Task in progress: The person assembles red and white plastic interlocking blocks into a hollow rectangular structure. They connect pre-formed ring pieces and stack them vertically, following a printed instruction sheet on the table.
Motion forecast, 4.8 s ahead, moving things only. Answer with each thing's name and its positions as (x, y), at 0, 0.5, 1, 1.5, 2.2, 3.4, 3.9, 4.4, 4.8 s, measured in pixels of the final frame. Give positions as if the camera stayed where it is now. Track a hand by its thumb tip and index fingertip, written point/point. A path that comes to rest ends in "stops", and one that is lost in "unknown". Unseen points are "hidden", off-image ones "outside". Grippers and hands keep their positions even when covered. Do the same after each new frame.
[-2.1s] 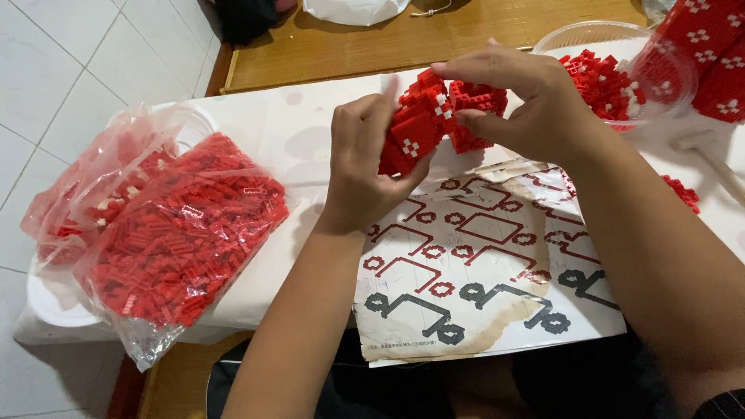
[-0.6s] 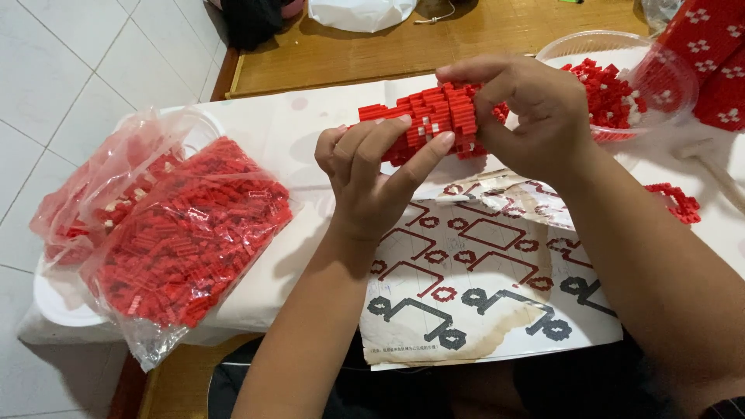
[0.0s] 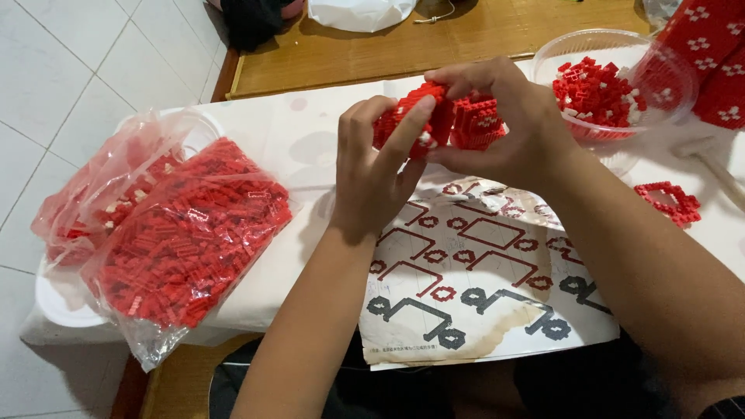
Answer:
hollow red block structure with white flowers: (413, 121) (405, 122) (416, 143) (422, 155) (401, 193) (397, 160) (342, 191) (347, 199) (331, 200)
left hand: (423, 134)/(423, 103) (428, 156)/(384, 78) (420, 148)/(403, 94) (423, 160)/(420, 99) (372, 174)/(429, 154) (376, 125)/(419, 101) (332, 165)/(336, 138) (331, 177)/(329, 148) (306, 170)/(308, 150)
right hand: (430, 154)/(456, 94) (483, 88)/(444, 69) (478, 88)/(442, 78) (489, 124)/(432, 112) (475, 162)/(400, 142) (497, 77)/(412, 87) (463, 108)/(397, 130) (414, 170)/(396, 173) (410, 158)/(398, 184)

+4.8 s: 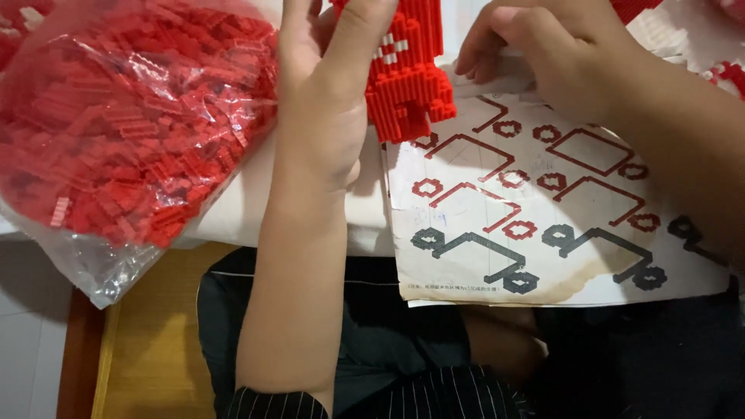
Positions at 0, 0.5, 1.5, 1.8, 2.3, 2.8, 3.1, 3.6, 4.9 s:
hollow red block structure with white flowers: (404, 64) (415, 59) (465, 85) (465, 90) (460, 65) (467, 45) (474, 63) (477, 72) (497, 93)
left hand: outside outside (337, 112)/(329, 85) (324, 104)/(316, 76) (434, 92)/(408, 27) (494, 83)/outside (512, 109)/outside (497, 131)/outside (498, 150)/(503, 10)
right hand: (505, 17)/(465, 64) (514, 9)/(468, 44) unknown

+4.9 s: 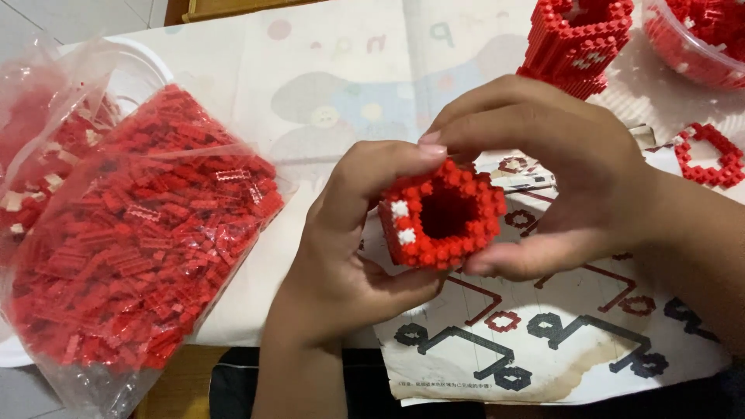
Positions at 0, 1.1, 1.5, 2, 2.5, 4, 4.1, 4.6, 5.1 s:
hollow red block structure with white flowers: (440, 218) (419, 188) (406, 188) (424, 213) (436, 215) (440, 246) (440, 246) (442, 258) (454, 274)
red block ring with white studs: hidden hidden hidden hidden hidden (442, 135) (442, 135) (447, 155) (470, 209)
left hand: (455, 263)/(426, 157) (449, 234)/(406, 115) (449, 212)/(386, 107) (445, 217)/(398, 119) (447, 216)/(405, 122) (439, 234)/(439, 138) (443, 235)/(440, 140) (447, 262)/(441, 128) (490, 331)/(448, 135)
right hand: (474, 277)/(439, 146) (462, 209)/(414, 109) (476, 187)/(426, 135) (486, 306)/(406, 123) (439, 285)/(413, 126) (506, 137)/(451, 110) (506, 138)/(450, 109) (514, 159)/(450, 123) (551, 211)/(487, 186)

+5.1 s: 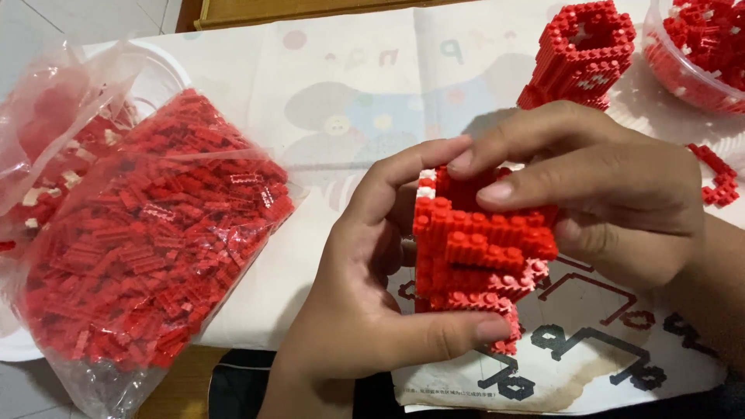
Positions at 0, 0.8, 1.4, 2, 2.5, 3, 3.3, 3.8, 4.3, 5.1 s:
hollow red block structure with white flowers: (471, 279) (470, 278) (458, 261) (428, 227) (418, 213) (418, 216) (420, 214) (418, 219) (421, 211) (423, 219)
red block ring with white studs: (483, 219) (484, 185) (463, 143) (454, 136) (452, 136) (446, 131) (442, 127) (433, 138) (438, 130) (438, 137)
left hand: (508, 333)/(466, 148) (492, 309)/(454, 137) (472, 270)/(439, 149) (426, 228)/(429, 126) (403, 199)/(411, 135) (405, 203)/(413, 137) (409, 210)/(412, 130) (410, 209)/(411, 133) (411, 199)/(415, 130) (412, 209)/(416, 134)
right hand: (561, 223)/(500, 197) (544, 179)/(487, 164) (521, 139)/(468, 130) (506, 137)/(457, 117) (500, 125)/(508, 155) unknown

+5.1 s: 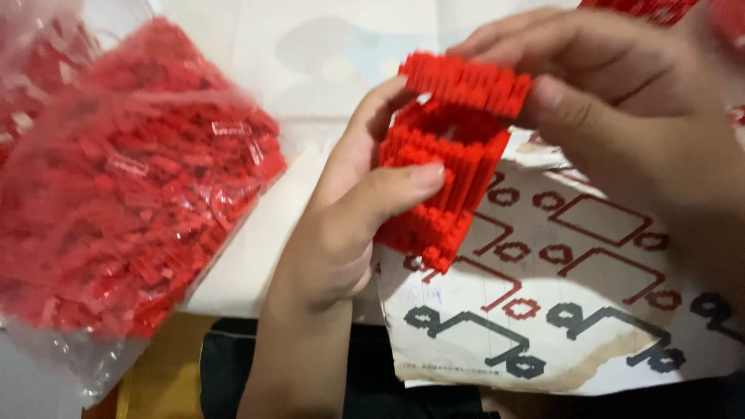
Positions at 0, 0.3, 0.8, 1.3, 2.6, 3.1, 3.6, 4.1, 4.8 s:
hollow red block structure with white flowers: (440, 184) (442, 187) (462, 201) (476, 227) (487, 216) (502, 172) (528, 162) (545, 196) (546, 257)
red block ring with white studs: (466, 83) (471, 85) (478, 92) (492, 124) hidden hidden hidden hidden hidden
left hand: (433, 171)/(437, 79) (431, 171)/(436, 83) (469, 181)/(447, 84) (498, 213)/(461, 88) (517, 243)/(470, 99) (525, 236)/(482, 116) (517, 221)/(527, 160) (550, 337)/(484, 67) outside/(559, 212)
right hand: (529, 91)/(482, 67) (538, 91)/(486, 77) (549, 85)/(495, 84) (576, 111)/(513, 98) (558, 182)/(512, 142) (561, 131)/(518, 92) (567, 206)/(447, 134) (574, 319)/(531, 28) (551, 338)/(573, 151)

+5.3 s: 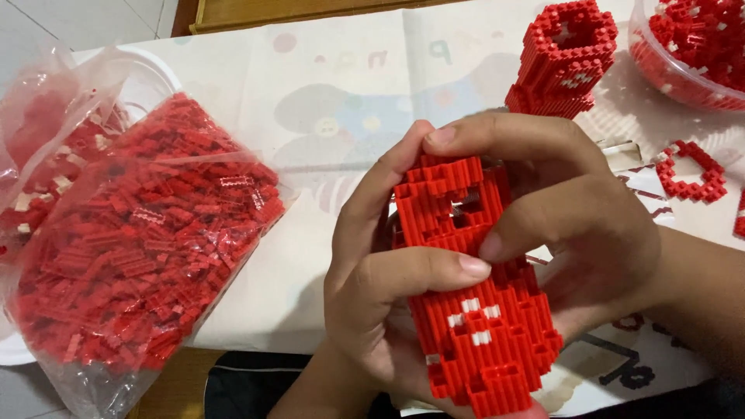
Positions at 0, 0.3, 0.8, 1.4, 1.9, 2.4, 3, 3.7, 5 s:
hollow red block structure with white flowers: (474, 285) (472, 289) (464, 277) (445, 232) (447, 243) (444, 247) (430, 227) (456, 228) (452, 241)
left hand: (478, 295)/(473, 258) (460, 267)/(467, 251) (454, 322)/(461, 253) (505, 323)/(413, 223) (483, 352)/(415, 211) (472, 359)/(412, 219) (488, 342)/(326, 164) (490, 346)/(401, 161) (504, 364)/(404, 145)
right hand: (494, 351)/(490, 250) (489, 356)/(483, 245) (505, 357)/(477, 240) (485, 332)/(446, 105) (536, 355)/(438, 158) (472, 333)/(439, 214) (516, 310)/(457, 152) (494, 329)/(456, 115) (497, 321)/(441, 116)

